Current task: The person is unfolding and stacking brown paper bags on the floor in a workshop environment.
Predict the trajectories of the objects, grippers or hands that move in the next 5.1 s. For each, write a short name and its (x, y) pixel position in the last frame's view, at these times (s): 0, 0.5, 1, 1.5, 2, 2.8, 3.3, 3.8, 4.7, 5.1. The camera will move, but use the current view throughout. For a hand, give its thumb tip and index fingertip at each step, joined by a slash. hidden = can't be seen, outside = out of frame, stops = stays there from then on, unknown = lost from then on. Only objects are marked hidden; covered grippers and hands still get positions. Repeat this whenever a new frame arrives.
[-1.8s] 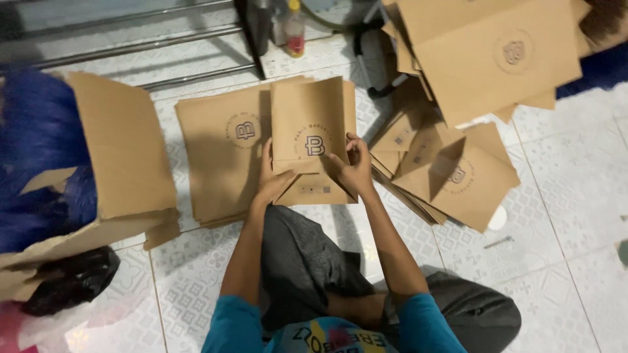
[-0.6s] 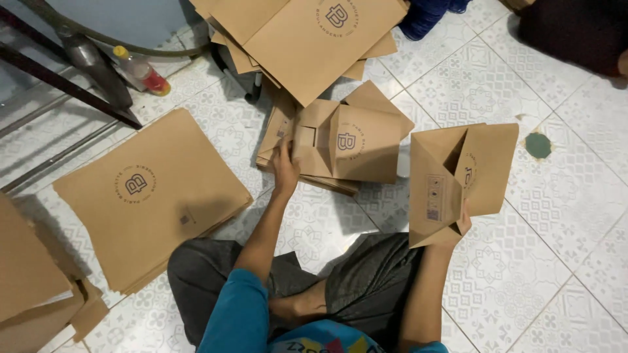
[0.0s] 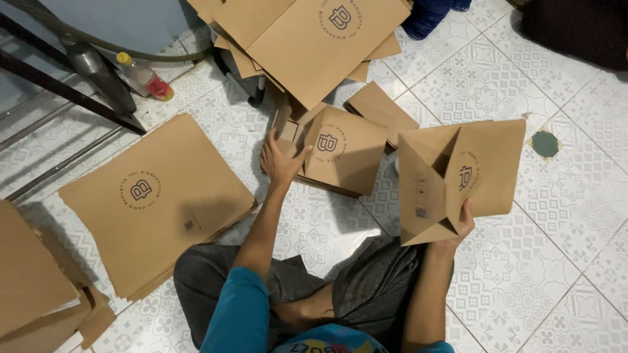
brown paper bag with folded bottom: (459, 178) (389, 161) (331, 141) (329, 139) (324, 145) stops
brown paper bag with folded bottom: (332, 145) (311, 144) hidden hidden hidden hidden hidden hidden hidden hidden
left hand: (313, 149)/(272, 128) (299, 157)/(295, 153) (287, 139)/(274, 129) (276, 131)/(268, 125) (292, 148)/(293, 139) (298, 151)/(294, 131) (285, 182)/(289, 147) (280, 177)/(288, 150) (283, 170)/(287, 143) (280, 170)/(282, 148)
right hand: (471, 198)/(461, 182) (408, 181)/(405, 174) (331, 164)/(338, 168) (293, 149)/(294, 137) (327, 152)/(327, 139) (344, 164)/(380, 146) (345, 199)/(360, 177) (347, 198)/(356, 178) (348, 195)/(354, 174) (351, 194)/(357, 173)

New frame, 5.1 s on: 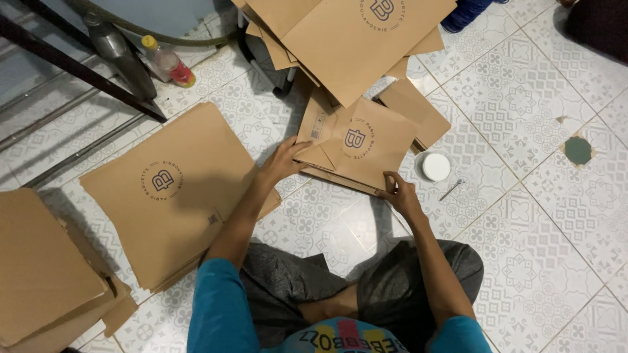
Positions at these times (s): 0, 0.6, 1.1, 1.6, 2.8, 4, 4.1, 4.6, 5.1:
flat brown paper bag with logo: (178, 194) (178, 194) (178, 194) (178, 194) (168, 208) (158, 212) (155, 230) (211, 278) (223, 279)
left hand: (306, 167)/(310, 144) (304, 175)/(310, 150) (322, 167)/(310, 152) (323, 165)/(315, 150) (141, 253)/(128, 249) (117, 254)/(120, 248) (124, 268)/(124, 264) (195, 308)/(194, 287) (176, 321)/(183, 311)
right hand: (378, 195)/(385, 173) (378, 200)/(386, 175) (373, 201)/(382, 178) (376, 188)/(373, 170) (239, 186)/(252, 173) (270, 173)/(274, 160) (274, 199)/(275, 168) (284, 231)/(283, 217) (304, 212)/(299, 216)

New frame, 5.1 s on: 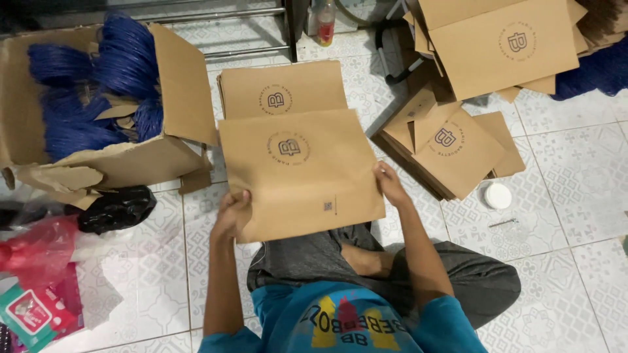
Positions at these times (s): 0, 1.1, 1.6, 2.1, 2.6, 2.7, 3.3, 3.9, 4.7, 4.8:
flat brown paper bag with logo: (301, 175) (306, 112) (291, 129) (290, 131) (324, 157) (334, 163) (413, 202) (399, 204) (307, 210) (301, 215)
left hand: (252, 188)/(254, 188) (245, 160)/(233, 161) (252, 174)/(233, 165) (301, 174)/(299, 162) (314, 178)/(327, 175) (319, 187)/(333, 182) (343, 184)/(351, 185) (313, 157)/(302, 163) (245, 221)/(243, 195) (242, 223)/(238, 202)
right hand: (375, 164)/(370, 166) (371, 144)/(391, 128) (301, 173)/(296, 158) (301, 166)/(298, 159) (334, 177)/(335, 177) (362, 187)/(360, 185) (497, 252)/(487, 241) (475, 236)/(477, 235) (339, 200)/(348, 176) (336, 199)/(348, 179)

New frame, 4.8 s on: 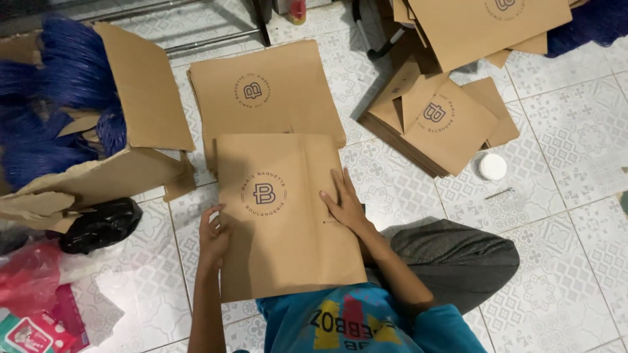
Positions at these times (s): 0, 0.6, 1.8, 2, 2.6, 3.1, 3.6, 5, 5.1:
flat brown paper bag with logo: (285, 214) (350, 160) (402, 197) (408, 190) (395, 179) (417, 212) (421, 207) (500, 204) (506, 204)
left hand: (227, 227)/(221, 205) (275, 182)/(257, 166) (409, 195)/(404, 187) (406, 199)/(409, 201) (382, 204)/(374, 208) (419, 219)/(426, 207) (472, 225)/(475, 232) (354, 153)/(354, 139) (364, 162)/(365, 137)
right hand: (320, 192)/(332, 170) (421, 163)/(414, 174) (483, 223)/(482, 222) (484, 239)/(489, 233) (494, 237)/(491, 239) (473, 246)/(470, 244) (489, 243)/(487, 236) outside outside

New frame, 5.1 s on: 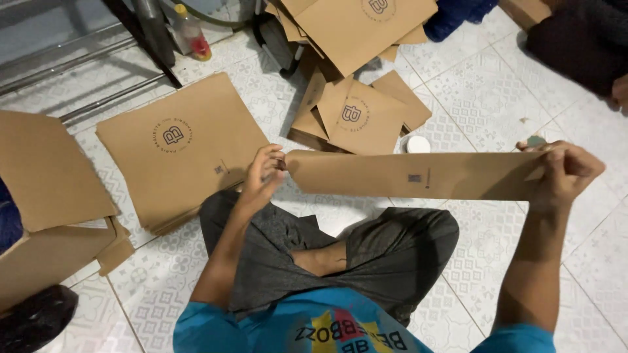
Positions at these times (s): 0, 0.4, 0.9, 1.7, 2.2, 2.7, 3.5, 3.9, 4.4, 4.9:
flat brown paper bag with logo: (414, 175) (395, 162) (387, 168) (367, 172) (370, 192) (372, 188) (388, 189) (348, 145) (344, 159) (325, 167)
left hand: (282, 172)/(281, 148) (280, 165)/(277, 149) (269, 172)/(270, 161) (266, 171)/(269, 172) (289, 171)/(290, 172) (289, 164)/(290, 164) (289, 156)/(291, 163) (226, 146)/(229, 135) (296, 175)/(308, 178) (279, 176)/(297, 169)
right hand: (553, 147)/(538, 157) (531, 139)/(516, 142) (519, 139)/(510, 149) (430, 147)/(438, 130) (342, 167)/(340, 165) (356, 169)/(353, 169) (370, 169)/(366, 172) (432, 121)/(428, 123) (396, 128)/(390, 126) (374, 152)/(360, 149)

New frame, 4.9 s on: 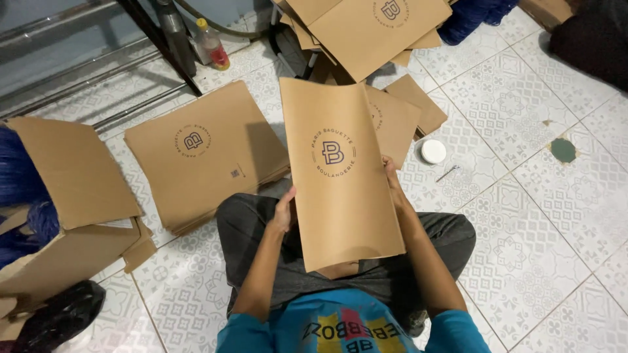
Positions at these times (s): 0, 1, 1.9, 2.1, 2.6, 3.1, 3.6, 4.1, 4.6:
flat brown paper bag with logo: (339, 175) (302, 153) (313, 129) (323, 121) (328, 151) (322, 141) (277, 123) (224, 111) (211, 131)
left hand: (294, 183)/(311, 176) (252, 167)/(242, 152) (278, 182)/(261, 127) (307, 170)/(268, 128) (277, 140)/(274, 137) (273, 130)/(238, 98) (244, 151)/(237, 146) (203, 147)/(192, 138) (201, 149)/(183, 153)
right hand: (388, 160)/(374, 156) (326, 167)/(337, 141) (356, 156)/(354, 109) (349, 161)/(359, 107) (377, 142)/(393, 134) (362, 130)/(366, 126) (292, 136)/(306, 115) (271, 113)/(267, 113) (227, 129)/(236, 123)

